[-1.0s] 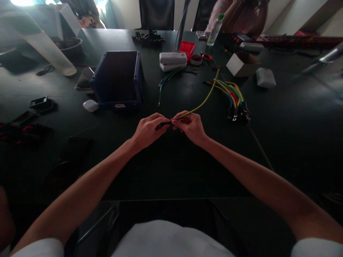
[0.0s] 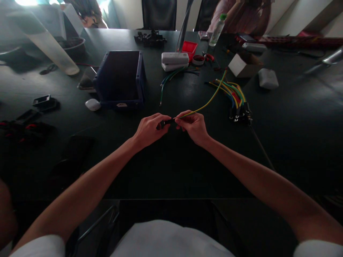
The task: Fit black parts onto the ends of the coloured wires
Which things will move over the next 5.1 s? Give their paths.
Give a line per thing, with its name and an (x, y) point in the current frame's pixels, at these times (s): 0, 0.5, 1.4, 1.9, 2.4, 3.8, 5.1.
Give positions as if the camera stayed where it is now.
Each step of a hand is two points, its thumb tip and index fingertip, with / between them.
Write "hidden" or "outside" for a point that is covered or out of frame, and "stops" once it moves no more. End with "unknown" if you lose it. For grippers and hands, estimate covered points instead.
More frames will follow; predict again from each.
yellow-green wire: (210, 101) (211, 100) (211, 99) (212, 98) (211, 98) (209, 97) (192, 82)
right hand: (174, 121)/(177, 119) (174, 121)/(176, 119) (174, 122)/(176, 119) (174, 122)/(176, 119) (174, 122)/(176, 119) (174, 119)/(175, 112) (174, 116)/(179, 102)

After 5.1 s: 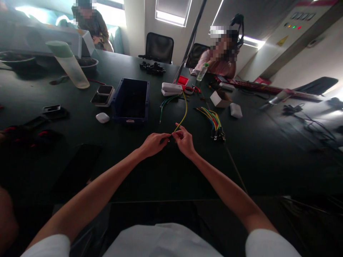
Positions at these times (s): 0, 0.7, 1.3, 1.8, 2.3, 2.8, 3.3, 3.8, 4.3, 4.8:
yellow-green wire: (186, 111) (194, 110) (207, 105) (213, 102) (219, 106) (223, 110) (221, 113) (220, 114) stops
black rubber terminal sleeve: (167, 138) (183, 137) (196, 132) (204, 131) hidden hidden hidden hidden hidden hidden
left hand: (168, 141)/(172, 136) (167, 142)/(171, 140) (166, 142)/(168, 140) (164, 137)/(166, 135) (156, 127)/(155, 125) (140, 118)/(140, 116) (138, 113)/(137, 110) (142, 113)/(139, 109) unknown
right hand: (172, 133)/(176, 123) (183, 132)/(184, 122) (197, 127)/(197, 118) (205, 126)/(204, 118) (219, 124)/(219, 120) (223, 127)/(223, 124) stops

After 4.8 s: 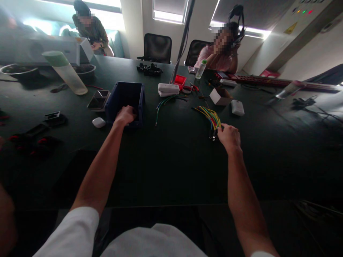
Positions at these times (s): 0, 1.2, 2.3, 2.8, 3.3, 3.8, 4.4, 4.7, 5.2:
right hand: (219, 128)/(220, 126) (166, 115)/(168, 116) (156, 113)/(160, 117) (156, 113)/(159, 116) (156, 113)/(159, 116) (157, 114)/(160, 116) (159, 110)/(161, 113) stops

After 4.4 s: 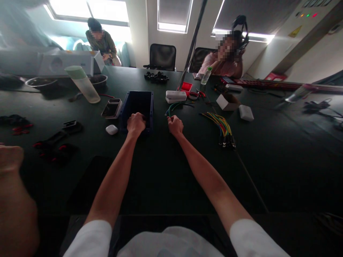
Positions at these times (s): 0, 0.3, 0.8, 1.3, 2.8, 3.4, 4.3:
yellow-green wire: (171, 109) (171, 109) (173, 107) (173, 109) (183, 118) (189, 128) (193, 130)
right hand: (169, 117)/(170, 120) (169, 117)/(170, 119) (170, 116)/(171, 119) (171, 116)/(171, 118) (183, 126)/(183, 128) (190, 136)/(189, 138) (196, 137)/(193, 139)

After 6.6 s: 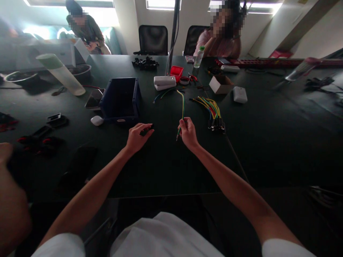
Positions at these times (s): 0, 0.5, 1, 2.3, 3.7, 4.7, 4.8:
yellow-green wire: (183, 111) (184, 111) (188, 109) (197, 105) (199, 103) stops
black rubber terminal sleeve: (146, 130) (151, 135) (154, 138) stops
left hand: (153, 131)/(153, 125) (157, 136)/(158, 129) (159, 139)/(161, 133) (160, 140)/(162, 137) stops
right hand: (180, 120)/(181, 122) (178, 121)/(179, 123) (177, 122)/(179, 123) (175, 123)/(178, 124) (174, 125)/(176, 125) stops

